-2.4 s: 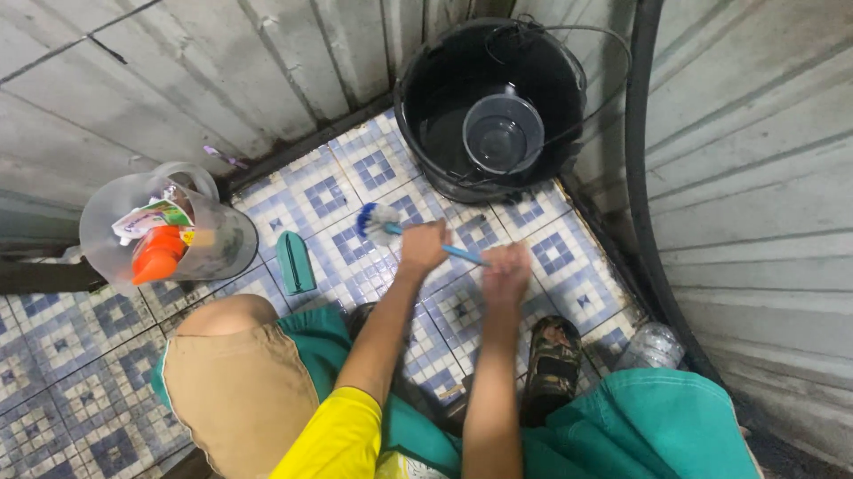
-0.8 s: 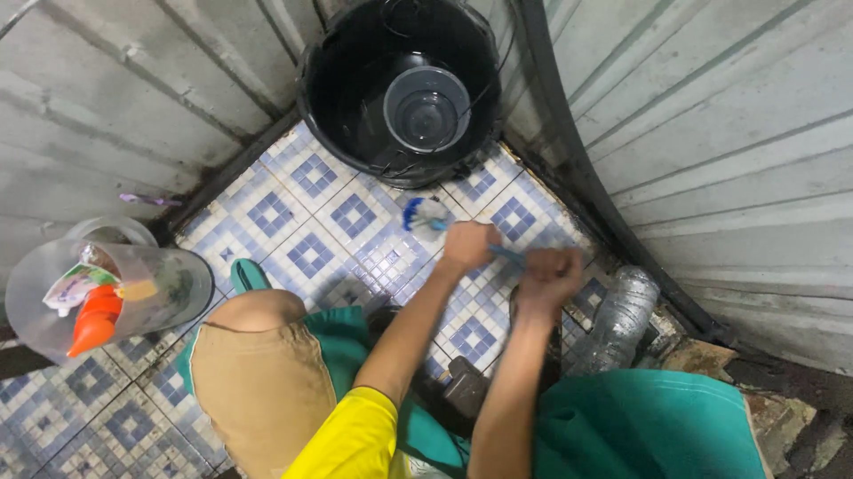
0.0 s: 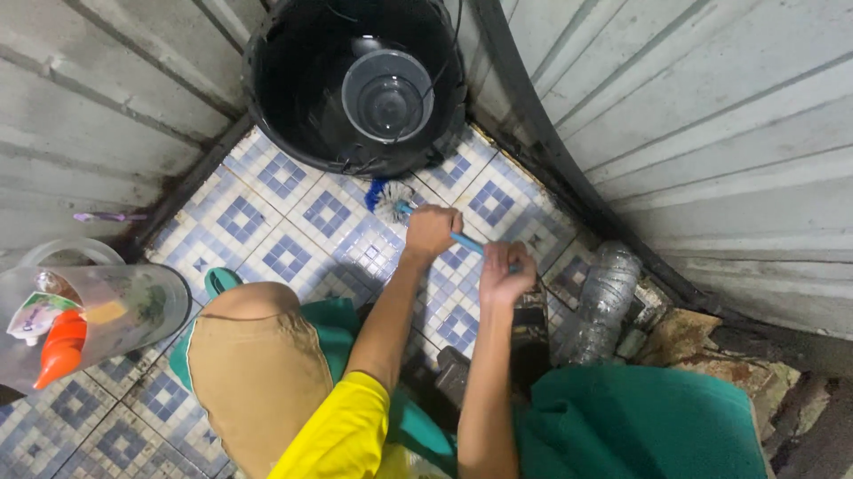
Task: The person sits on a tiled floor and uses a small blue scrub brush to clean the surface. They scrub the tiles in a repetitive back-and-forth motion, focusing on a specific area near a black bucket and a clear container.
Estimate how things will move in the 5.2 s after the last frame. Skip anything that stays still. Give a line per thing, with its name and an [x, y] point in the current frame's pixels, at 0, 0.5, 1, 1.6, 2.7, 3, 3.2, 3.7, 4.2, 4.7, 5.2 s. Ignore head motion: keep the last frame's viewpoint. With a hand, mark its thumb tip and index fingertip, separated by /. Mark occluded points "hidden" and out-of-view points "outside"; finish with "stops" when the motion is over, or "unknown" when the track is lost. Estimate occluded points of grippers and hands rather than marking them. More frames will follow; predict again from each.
blue long-handled scrub brush: [429, 224] [423, 225] [397, 225] [420, 222] [495, 231] [476, 214] [513, 227] [519, 210] [522, 219] [511, 238] [479, 237]
left hand: [460, 217]/[449, 227] [455, 217]/[445, 226] [431, 216]/[421, 221] [455, 219]/[442, 227] [530, 230]/[523, 229] [506, 216]/[499, 217] [538, 224]/[536, 223] [538, 213]/[544, 204] [552, 229]/[546, 228] [530, 250]/[521, 245] [509, 253]/[506, 247]
right hand: [524, 250]/[514, 262] [512, 253]/[509, 259] [479, 242]/[480, 255] [513, 252]/[507, 262] [593, 266]/[587, 274] [557, 256]/[551, 263] [604, 273]/[601, 275] [604, 266]/[597, 274] [611, 267]/[599, 277] [624, 263]/[608, 268] [587, 237]/[576, 244]

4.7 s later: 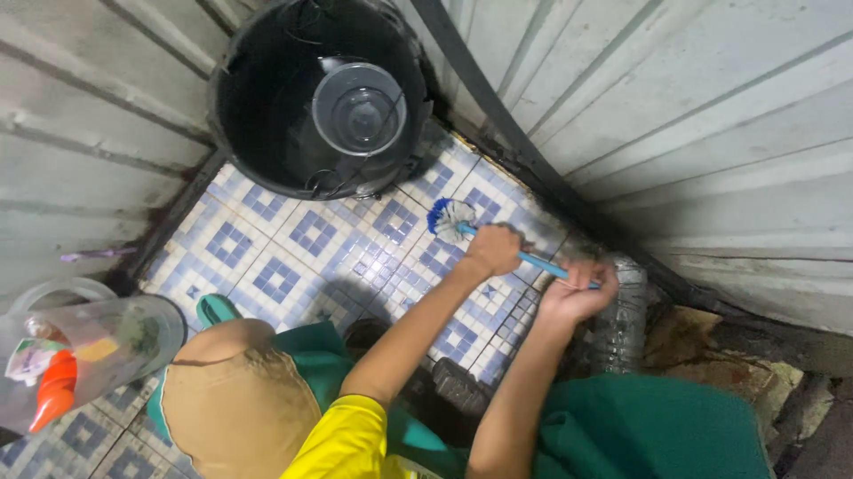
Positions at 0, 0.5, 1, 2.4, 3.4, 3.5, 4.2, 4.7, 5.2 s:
blue long-handled scrub brush: [496, 246] [463, 248] [426, 246] [383, 249] [336, 261] [317, 266] [281, 281] [281, 279] [268, 278]
left hand: [517, 256]/[509, 251] [495, 261]/[492, 255] [457, 246]/[454, 244] [412, 238]/[413, 241] [366, 238]/[362, 244] [341, 247]/[338, 244] [310, 249]/[311, 253] [313, 252]/[312, 254] [299, 251]/[296, 252]
right hand: [611, 267]/[595, 273] [571, 242]/[561, 250] [524, 226]/[516, 238] [468, 216]/[455, 219] [414, 215]/[401, 218] [392, 223]/[382, 227] [343, 244]/[334, 249] [338, 240]/[326, 256] [336, 244]/[323, 247]

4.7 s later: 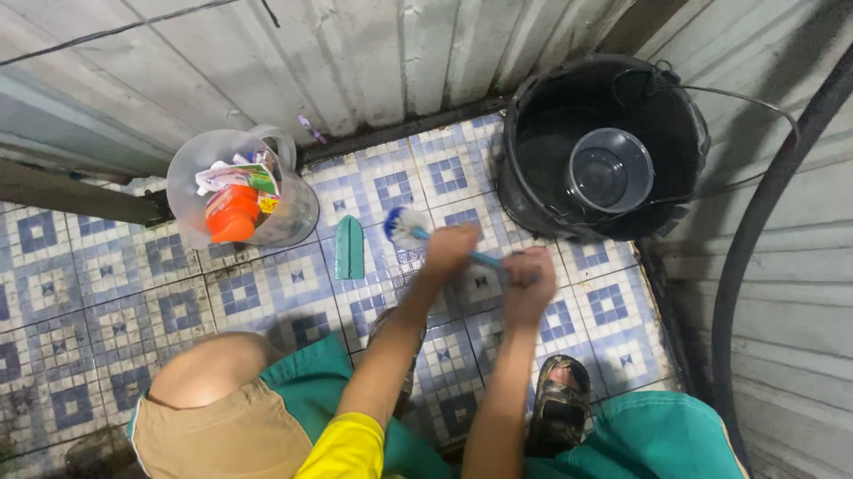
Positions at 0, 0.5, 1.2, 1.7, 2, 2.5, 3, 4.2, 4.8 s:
blue long-handled scrub brush: [449, 246] [436, 237] [427, 221] [423, 227] [452, 242] [473, 256] [490, 266] [478, 260] [514, 277]
left hand: [477, 240]/[473, 241] [466, 232]/[464, 231] [454, 221]/[452, 218] [450, 219]/[450, 223] [479, 237]/[480, 227] [501, 254]/[500, 243] [520, 265]/[518, 253] [509, 260]/[504, 250] [558, 280]/[555, 273]
right hand: [541, 252]/[522, 258] [529, 253]/[517, 248] [513, 243]/[501, 246] [506, 258]/[494, 263] [561, 258]/[537, 274] [588, 284]/[574, 293] [613, 288]/[598, 294] [589, 301]/[577, 312] [634, 318]/[616, 328]

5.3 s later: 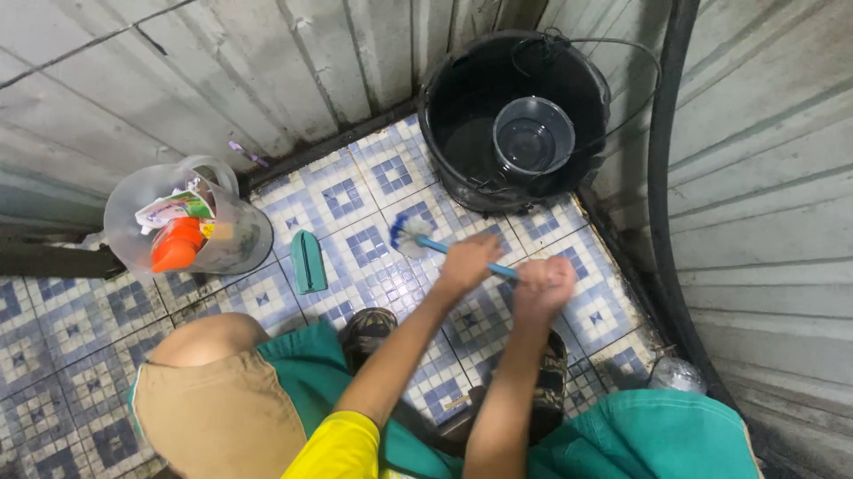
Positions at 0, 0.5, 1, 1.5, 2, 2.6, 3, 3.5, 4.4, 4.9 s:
blue long-handled scrub brush: [458, 254] [465, 258] [478, 260] [487, 259] [502, 262] [507, 267] [515, 264] [499, 254] [457, 249] [449, 247]
left hand: [498, 264]/[500, 247] [516, 258]/[505, 253] [526, 269]/[515, 258] [531, 264]/[517, 263] [545, 275]/[533, 271] [536, 294]/[533, 281] [558, 278]/[545, 277] [546, 259]/[528, 268] [488, 269]/[483, 269] [486, 260]/[482, 263]
right hand: [570, 266]/[557, 283] [582, 267]/[565, 283] [599, 276]/[579, 293] [603, 275]/[581, 293] [625, 288]/[600, 300] [622, 288]/[603, 303] [637, 287]/[612, 300] [605, 262]/[586, 280] [554, 262]/[543, 279] [549, 249]/[533, 267]

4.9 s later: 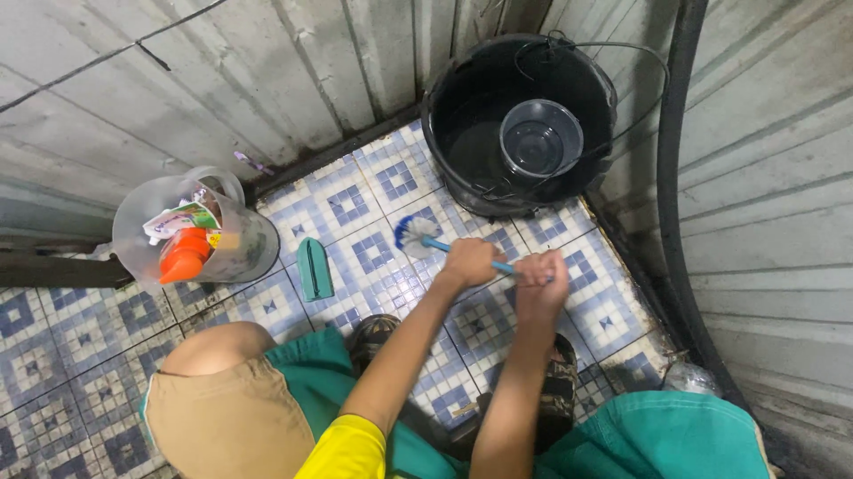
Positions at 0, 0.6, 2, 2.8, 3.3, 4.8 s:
blue long-handled scrub brush: [460, 253] [452, 252] [369, 233] [349, 237] [336, 233] [334, 242]
left hand: [497, 265]/[492, 268] [494, 257]/[487, 262] [399, 243]/[402, 233] [367, 242]/[370, 240] [361, 243]/[360, 239] [361, 250]/[358, 251]
right hand: [561, 254]/[546, 272] [551, 242]/[535, 264] [415, 248]/[423, 272] [389, 271]/[389, 276] [373, 263]/[380, 279] [373, 280]/[376, 290]

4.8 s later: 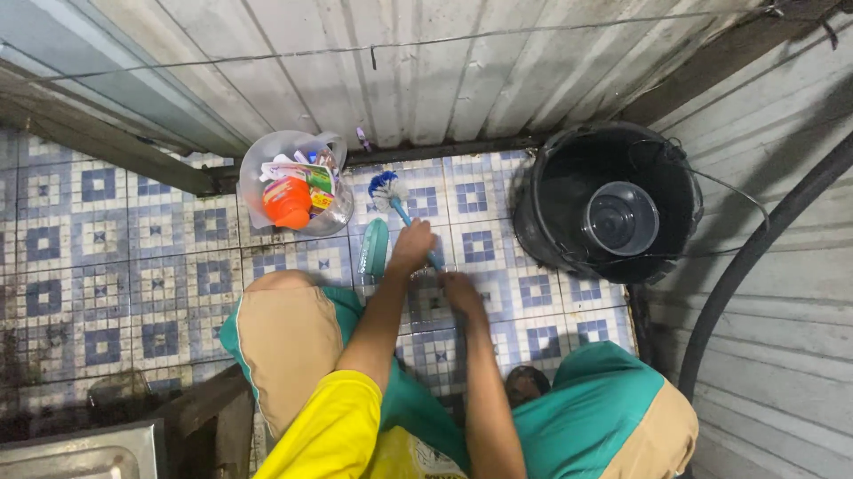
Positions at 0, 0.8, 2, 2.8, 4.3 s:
blue long-handled scrub brush: [412, 228] [467, 251] [455, 240] [482, 252] [484, 249]
left hand: [430, 243]/[427, 242] [491, 271]/[491, 266] [469, 265]/[470, 265] [497, 273]/[501, 271] [502, 275]/[503, 269]
right hand: [437, 275]/[432, 283] [511, 294]/[505, 301] [473, 292]/[470, 299] [510, 298]/[514, 310] [504, 304]/[501, 305]

